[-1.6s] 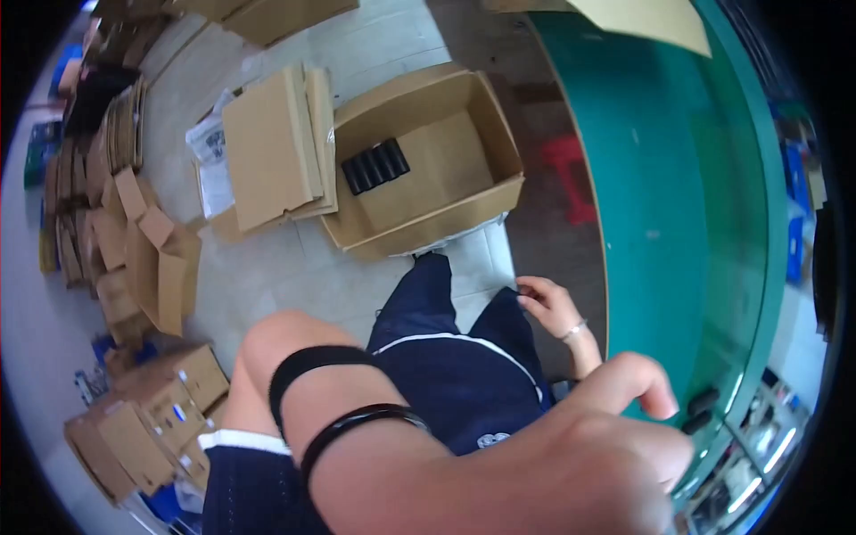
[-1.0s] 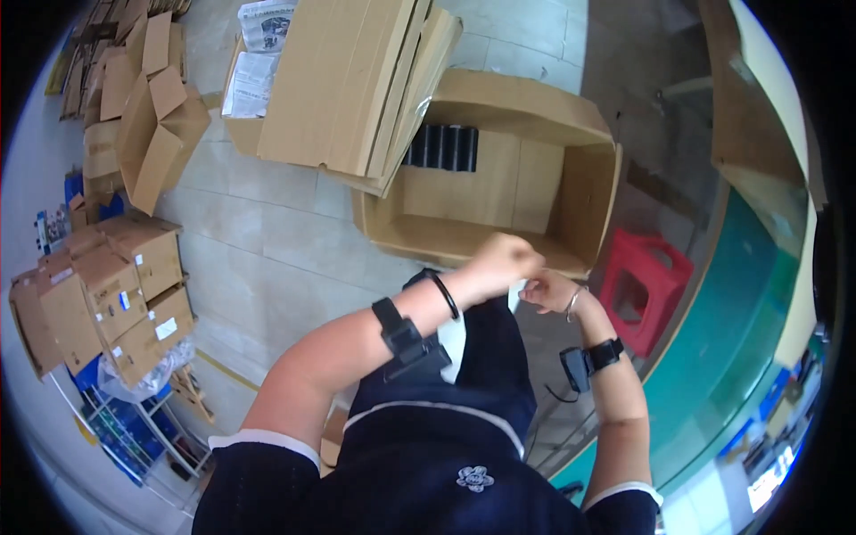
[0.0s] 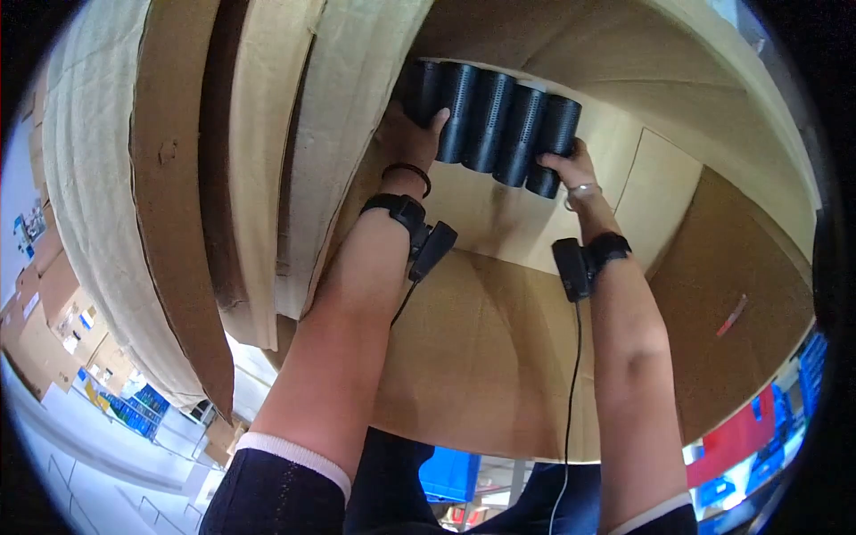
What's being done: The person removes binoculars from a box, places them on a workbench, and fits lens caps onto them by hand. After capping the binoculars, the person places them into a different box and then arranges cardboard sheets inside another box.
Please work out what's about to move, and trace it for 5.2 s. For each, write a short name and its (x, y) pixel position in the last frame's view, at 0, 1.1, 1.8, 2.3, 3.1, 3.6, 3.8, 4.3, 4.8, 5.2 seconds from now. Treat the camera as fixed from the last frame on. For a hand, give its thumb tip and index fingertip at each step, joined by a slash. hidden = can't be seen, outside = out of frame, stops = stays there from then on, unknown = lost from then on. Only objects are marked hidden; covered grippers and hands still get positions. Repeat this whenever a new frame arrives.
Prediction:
black ribbed tube: (554, 147) (574, 104) (621, 482) (654, 508) (637, 494) (636, 511) (635, 530) outside (627, 533) (639, 530)
black ribbed tube: (520, 134) hidden hidden hidden (660, 508) outside stops
black ribbed tube: (487, 122) (538, 114) (614, 459) (671, 487) (681, 454) (684, 475) stops
black ribbed tube: (455, 114) hidden hidden hidden (687, 452) (693, 462) stops
black ribbed tube: (425, 96) (486, 138) (574, 433) (687, 466) (712, 410) (716, 446) stops
left hand: (446, 113)/(395, 100) (493, 144)/(515, 132) (569, 476)/(596, 432) (690, 475)/(681, 454) (700, 429)/(735, 391) (646, 518)/(660, 523) (625, 521)/(635, 524) (624, 520)/(629, 520) (622, 518)/(627, 516) (637, 515)/(655, 511)
right hand: (537, 153)/(557, 133) (573, 166)/(555, 108) (570, 490)/(626, 409) (651, 509)/(667, 472) (638, 483)/(642, 474) (634, 494)/(638, 496) (623, 507)/(632, 513) (616, 520)/(624, 524) (615, 518)/(627, 520) (583, 486)/(589, 485)

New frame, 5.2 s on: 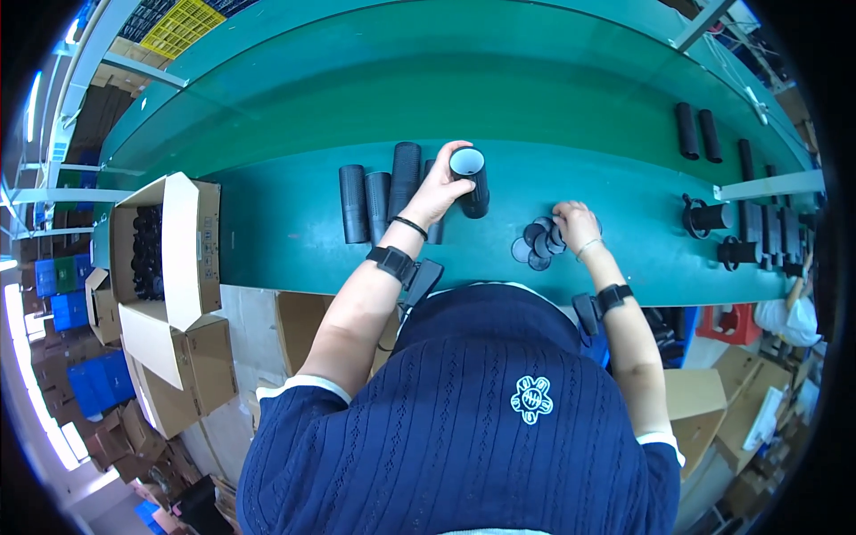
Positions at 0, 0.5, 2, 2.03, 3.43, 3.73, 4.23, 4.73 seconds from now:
black ribbed tube: (471, 183) (477, 187) (459, 219) (458, 220) (468, 205) (535, 155) (653, 105) (654, 112)
black ribbed tube: (433, 201) (433, 201) (433, 201) (433, 201) (433, 201) (433, 201) (489, 182) (475, 174)
round black cap: hidden (543, 207) (520, 219) (519, 219) (503, 217) (510, 137) hidden hidden
left hand: (478, 187)/(472, 143) (498, 204)/(483, 164) (528, 249)/(526, 204) (529, 248)/(526, 203) (514, 226)/(510, 184) (496, 153)/(480, 137) (478, 198)/(468, 187) (476, 186)/(463, 157)
right hand: (555, 225)/(554, 215) (554, 204)/(553, 192) (532, 241)/(521, 204) (532, 241)/(521, 204) (510, 220)/(502, 198) (535, 214)/(543, 170) (641, 138)/(659, 124) (528, 239)/(530, 213)

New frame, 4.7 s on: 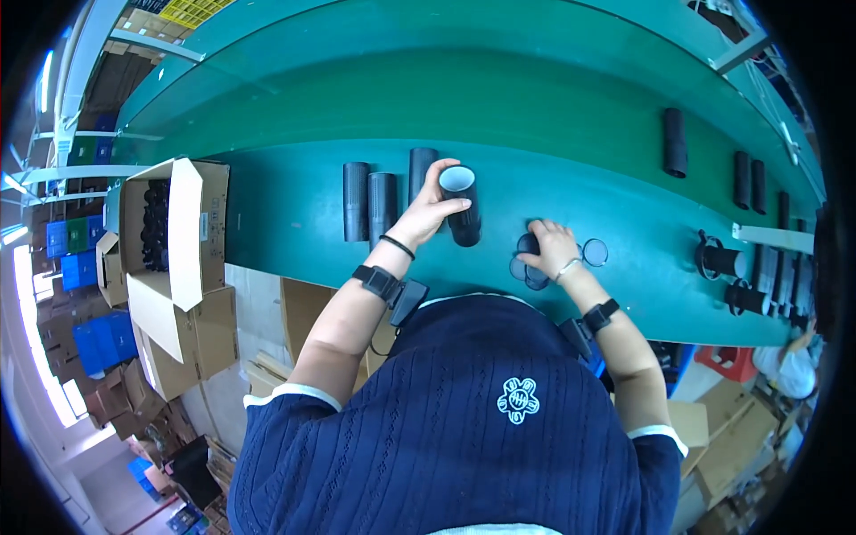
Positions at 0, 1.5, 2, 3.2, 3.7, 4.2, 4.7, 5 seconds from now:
black ribbed tube: (461, 206) (474, 242) (460, 248) (455, 252) (495, 196) (648, 121) (664, 161) (664, 161)
black ribbed tube: (421, 174) (421, 174) (421, 174) (421, 174) (421, 174) (446, 196) (466, 209) (457, 221)
round black cap: (530, 245) (518, 227) (509, 234) (492, 239) (491, 157) hidden hidden hidden
round black cap: hidden hidden hidden hidden hidden hidden (538, 248) (507, 235)
left hand: (473, 203)/(465, 169) (505, 259)/(508, 215) (508, 263)/(513, 213) (503, 256)/(498, 201) (485, 170)/(484, 151) (460, 195)/(452, 159) (479, 221)/(471, 177) (466, 239)/(462, 231)
right hand: (526, 256)/(533, 229) (519, 252)/(519, 208) (516, 257)/(511, 220) (497, 231)/(488, 218) (507, 242)/(515, 192) (648, 144)/(662, 126) (533, 264)/(530, 227) (505, 255)/(481, 209)

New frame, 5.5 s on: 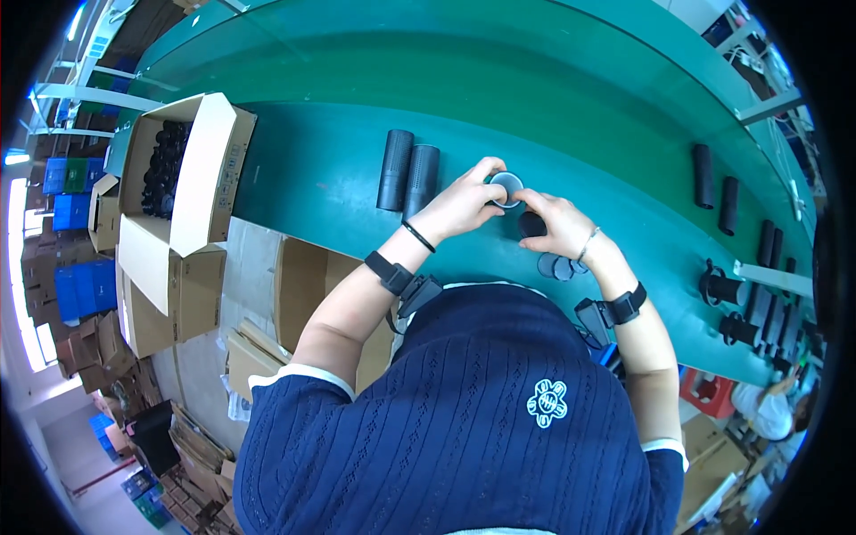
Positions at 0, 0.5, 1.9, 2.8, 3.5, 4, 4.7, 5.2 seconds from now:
black ribbed tube: (502, 193) (501, 192) (526, 208) (512, 213) (508, 213) (509, 217) (512, 220) (517, 218)
round black cap: (532, 225) (522, 226) (553, 209) (539, 213) (533, 213) (533, 216) (527, 220) (561, 209)
left hand: (502, 213)/(499, 201) (500, 212)/(497, 199) (532, 234)/(540, 189) (547, 229)/(545, 202) (545, 229)/(540, 207) (544, 228)/(541, 207) (535, 232)/(536, 205) (534, 244)/(532, 204)
right hand: (525, 245)/(516, 199) (515, 247)/(506, 201) (550, 233)/(550, 184) (538, 236)/(540, 196) (532, 238)/(534, 198) (534, 242)/(535, 201) (526, 246)/(530, 200) (556, 233)/(563, 197)

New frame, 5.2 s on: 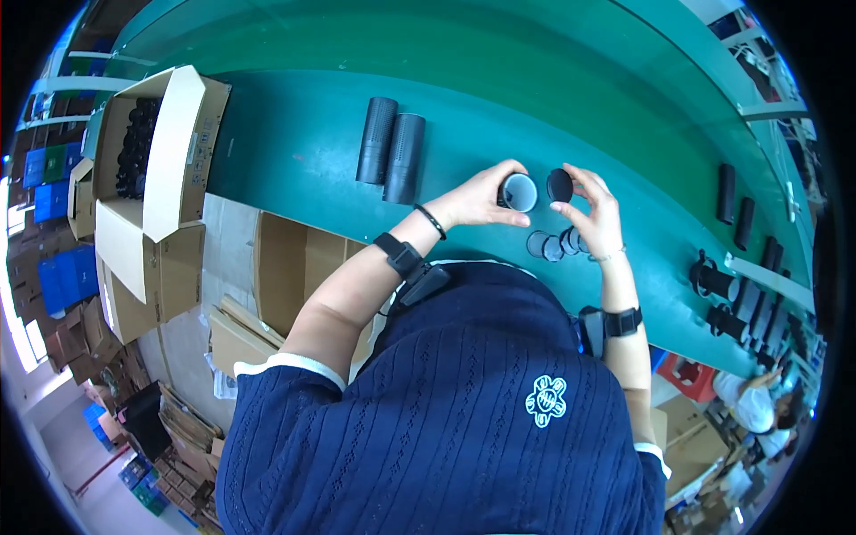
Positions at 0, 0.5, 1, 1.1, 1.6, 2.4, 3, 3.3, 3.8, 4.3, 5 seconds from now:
black ribbed tube: (514, 194) (522, 184) (537, 226) (537, 223) (531, 209) (511, 201) (508, 202) (509, 202) (515, 204) (521, 197) (675, 154)
round black cap: hidden (551, 245) (561, 201) (563, 202) (564, 206) (534, 203) (532, 203) (529, 202) (519, 208) (518, 197) (677, 126)
left hand: (529, 222)/(528, 179) (525, 214)/(524, 170) (526, 256)/(554, 220) (528, 251)/(554, 215) (528, 238)/(542, 199) (540, 226)/(541, 190) (542, 222)/(541, 192) (535, 219)/(538, 188) (532, 229)/(535, 167) (532, 214)/(531, 159) (419, 140)/(411, 119)
right hand: (552, 211)/(563, 174) (549, 256)/(557, 227) (560, 198)/(571, 187) (567, 196)/(570, 188) (576, 211)/(561, 184) (537, 229)/(537, 192) (537, 229)/(536, 191) (533, 224)/(532, 190) (522, 204)/(516, 187) (526, 182)/(517, 175) (664, 172)/(678, 171)

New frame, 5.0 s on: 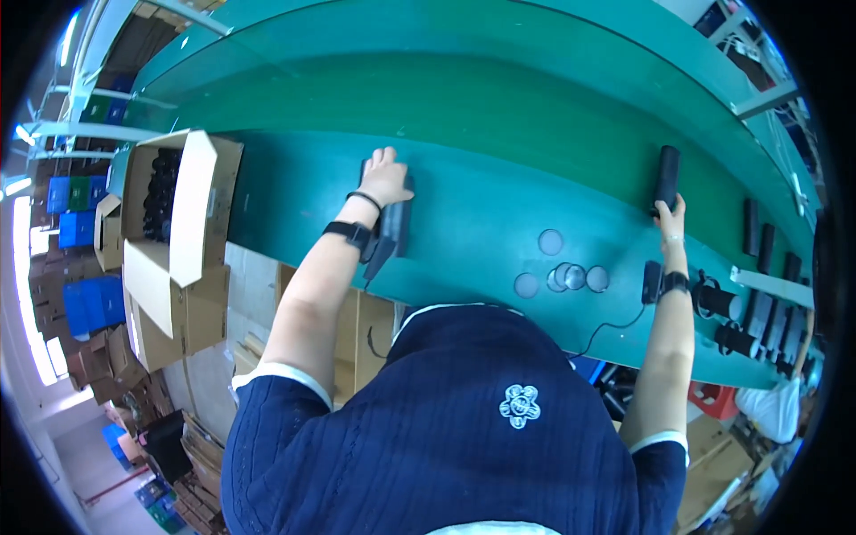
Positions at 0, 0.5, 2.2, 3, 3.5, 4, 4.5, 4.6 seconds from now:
black ribbed tube: (666, 181) (697, 211) stops
black ribbed tube: (399, 214) (468, 214) (481, 248) stops
round black cap: hidden hidden (531, 283) (514, 249) (513, 250) (503, 250) (487, 250) (487, 249)
left hand: (414, 194)/(407, 174) (461, 224)/(452, 209) (508, 265)/(511, 232) (519, 270)/(519, 230) (516, 264)/(517, 234) (507, 260)/(509, 224) (499, 269)/(501, 215) (499, 268)/(501, 214)
right hand: (660, 201)/(675, 196) (592, 225)/(594, 200) (540, 301)/(512, 251) (520, 271)/(518, 236) (519, 272)/(515, 237) (509, 259)/(512, 228) (494, 249)/(488, 231) (494, 248)/(487, 231)

